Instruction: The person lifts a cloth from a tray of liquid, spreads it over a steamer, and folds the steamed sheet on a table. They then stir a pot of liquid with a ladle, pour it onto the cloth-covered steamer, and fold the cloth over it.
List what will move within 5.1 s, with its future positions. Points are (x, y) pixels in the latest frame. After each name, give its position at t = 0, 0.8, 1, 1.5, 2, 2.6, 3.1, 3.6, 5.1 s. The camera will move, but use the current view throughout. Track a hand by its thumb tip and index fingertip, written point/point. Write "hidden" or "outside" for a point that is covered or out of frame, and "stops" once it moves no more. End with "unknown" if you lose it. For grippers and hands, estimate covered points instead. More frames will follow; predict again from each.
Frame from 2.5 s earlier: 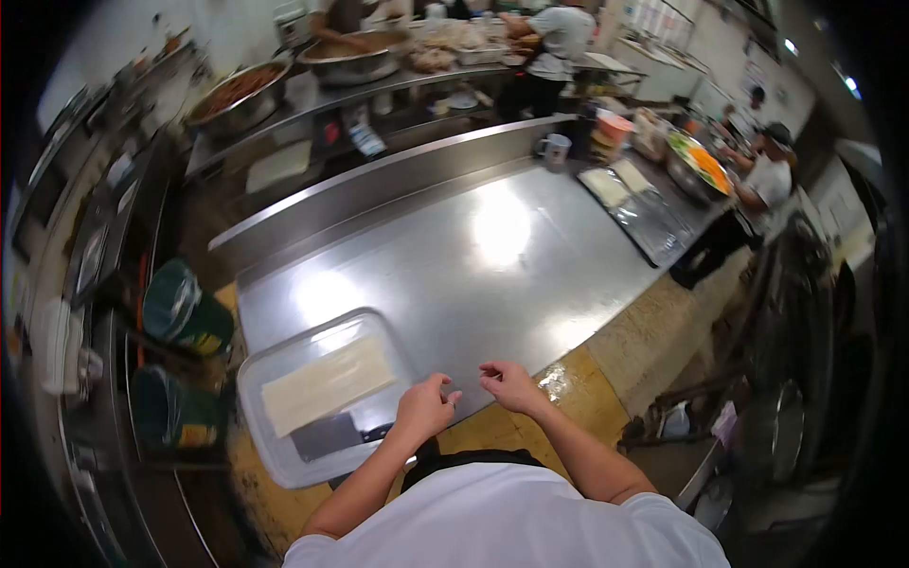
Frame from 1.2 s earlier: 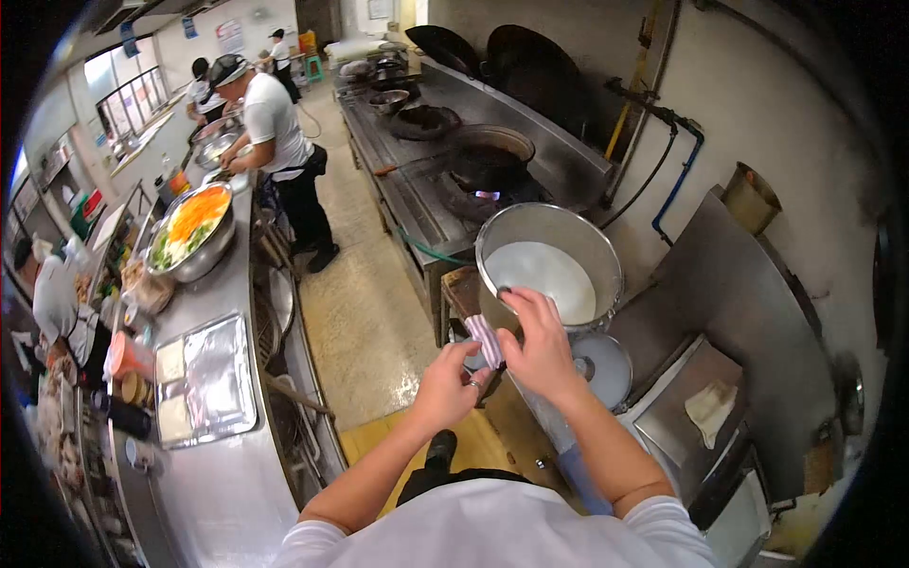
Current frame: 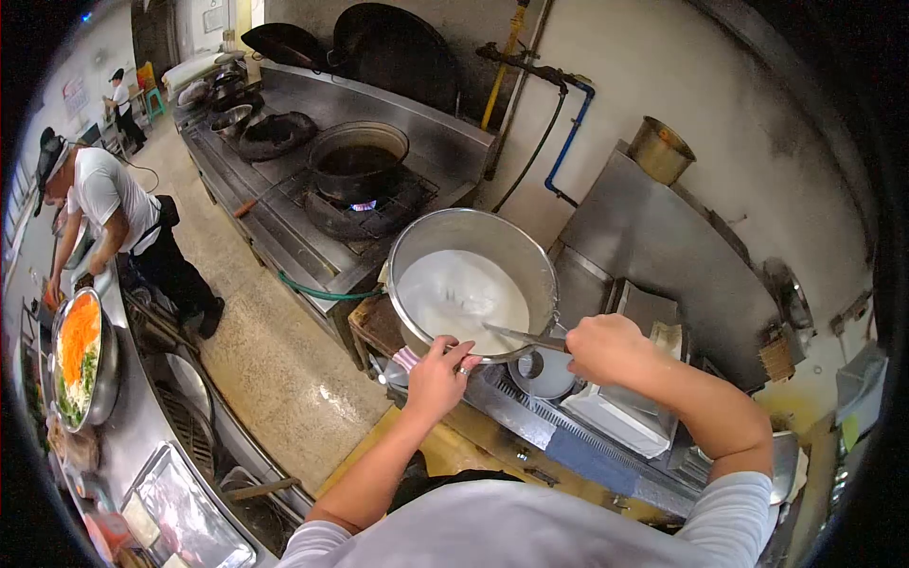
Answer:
long-handled metal ladle: (520, 337) (543, 312) (567, 323) (521, 336) (547, 332) (519, 312) (517, 337) (548, 326) (546, 331)
right hand: (574, 366)/(587, 357) (582, 330)/(580, 326) (597, 323)/(590, 321) (556, 363)/(554, 362) (587, 342)/(580, 338) (556, 353)/(554, 343) (563, 353)/(561, 351) (593, 340)/(588, 336) (586, 345)/(582, 338)

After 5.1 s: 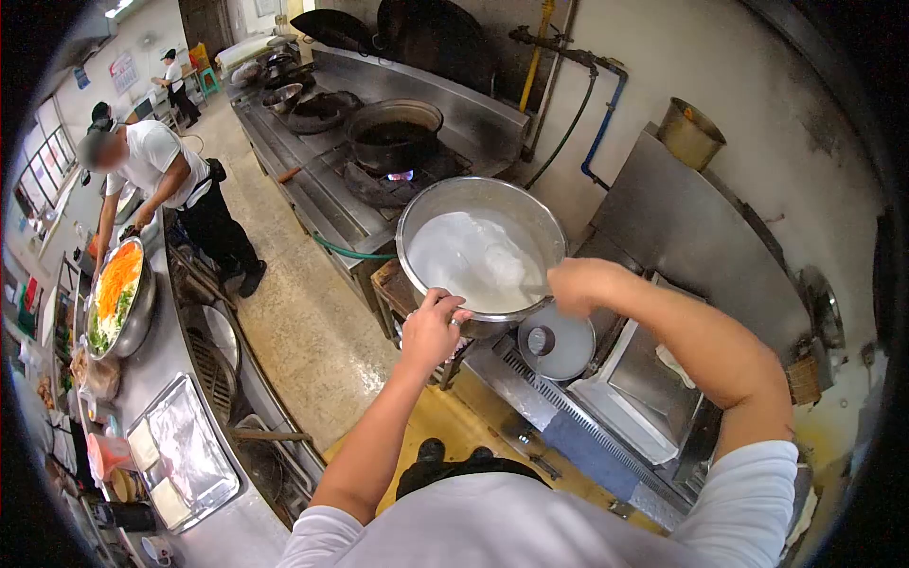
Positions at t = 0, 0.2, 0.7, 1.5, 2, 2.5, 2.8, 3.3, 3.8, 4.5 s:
long-handled metal ladle: (535, 290) (514, 303) (515, 288) (523, 261) (519, 305) (478, 300) (515, 271) (515, 303) (505, 281) (514, 262)
right hand: (576, 309)/(576, 303) (566, 314)/(565, 309) (559, 325)/(559, 344) (561, 323)/(571, 320) (596, 349)/(597, 347) (516, 337)/(517, 333) (555, 323)/(557, 315) (550, 309)/(572, 315) (544, 329)/(543, 336) (541, 359)/(554, 340)

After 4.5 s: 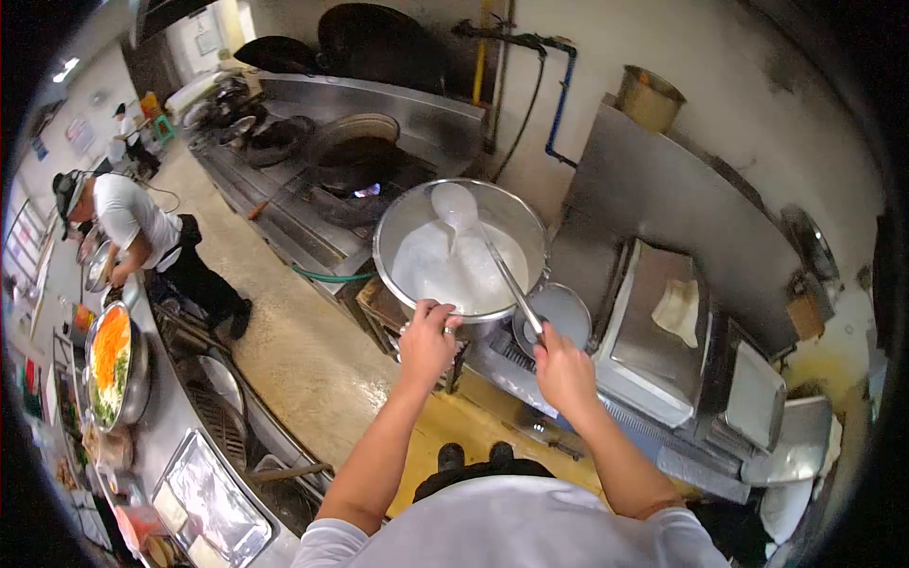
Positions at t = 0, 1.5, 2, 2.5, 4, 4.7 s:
long-handled metal ladle: (496, 260) (493, 307) stops
peaked steel steamer lid: (656, 329) (716, 312) (690, 313) (721, 295) outside outside
stained yellowish folded towel: (677, 310) (686, 307) (671, 307) (702, 298) outside outside
left hand: (456, 320)/(451, 310) (674, 375)/(670, 357) (655, 377)/(649, 359) (633, 389)/(625, 373) outside outside
right hand: (541, 352)/(549, 330) (699, 300)/(713, 289) (688, 294)/(699, 290) (725, 283)/(741, 272) outside outside

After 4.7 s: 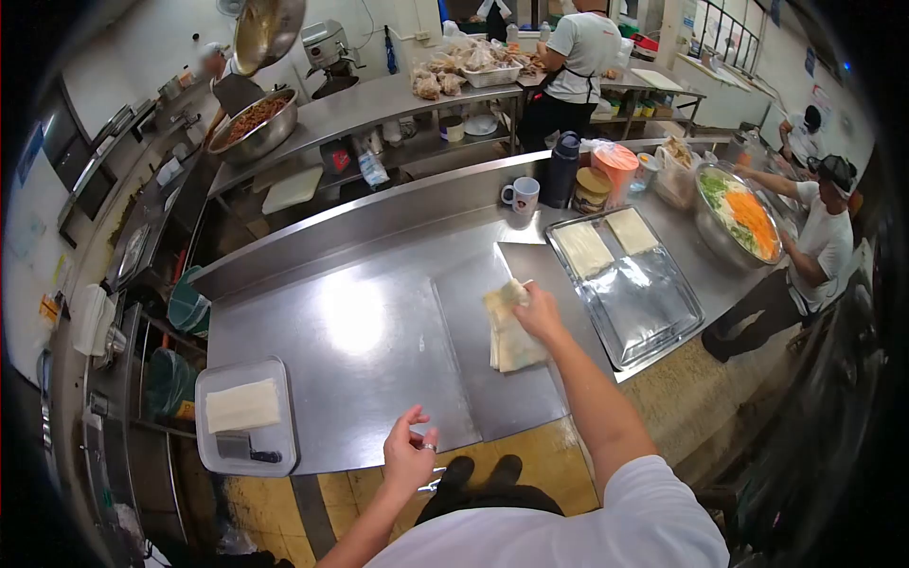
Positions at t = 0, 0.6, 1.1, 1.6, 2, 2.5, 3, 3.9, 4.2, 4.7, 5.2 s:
left hand: (434, 433)/(419, 409) (492, 423)/(490, 397) (517, 487)/(535, 472) outside outside outside unknown
right hand: (516, 307)/(525, 289) (539, 402)/(552, 381) (518, 511)/(535, 507) outside outside outside unknown

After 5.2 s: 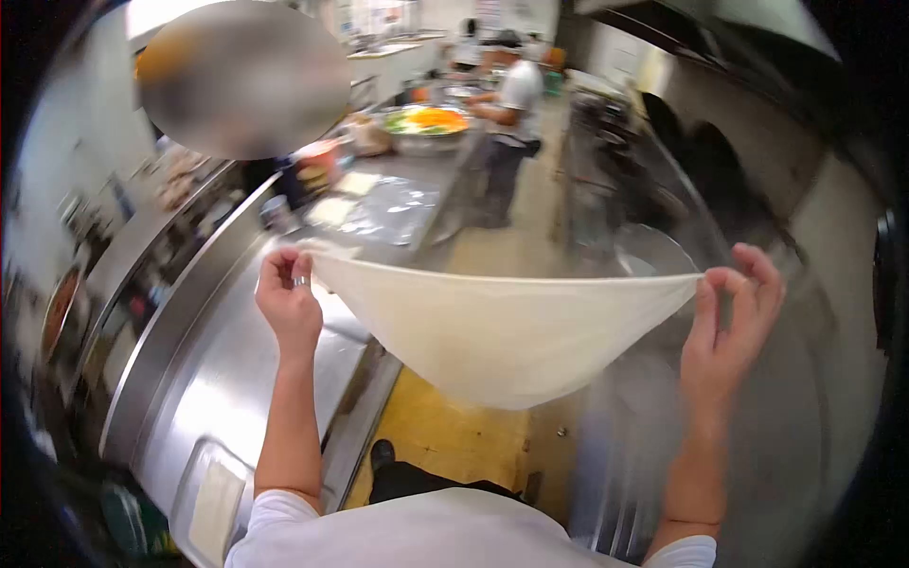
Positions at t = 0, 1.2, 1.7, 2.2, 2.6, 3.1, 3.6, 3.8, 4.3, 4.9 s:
white steaming cloth: (497, 334) (185, 329) (240, 369) (245, 376) (240, 376) (238, 373) (228, 370) (237, 374) (228, 374) (257, 385)
left hand: (304, 255)/(301, 255) (106, 365)/(102, 365) (257, 442)/(251, 444) (217, 363)/(208, 360) (220, 354)/(207, 349) (176, 388)/(166, 387) (179, 408)/(176, 404) (203, 427)/(200, 419) (188, 411)/(186, 405) (263, 463)/(256, 457)
right hand: (708, 284)/(715, 283) (224, 217)/(224, 213) (326, 343)/(321, 336) (226, 326)/(230, 316) (209, 355)/(213, 343) (226, 300)/(222, 294) (244, 302)/(241, 301) (264, 317)/(259, 316) (246, 330)/(240, 325) (325, 365)/(318, 360)

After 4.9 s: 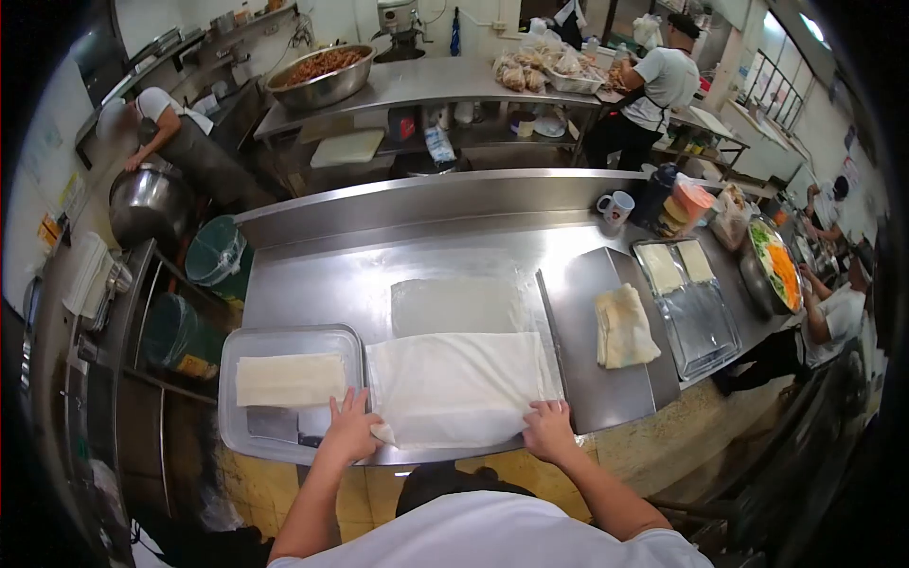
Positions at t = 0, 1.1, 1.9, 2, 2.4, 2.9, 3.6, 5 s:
white steaming cloth: (457, 388) (489, 437) hidden hidden hidden hidden hidden hidden
left hand: (380, 442)/(381, 426) outside/(513, 564) outside outside outside unknown
right hand: (530, 432)/(529, 420) outside unknown

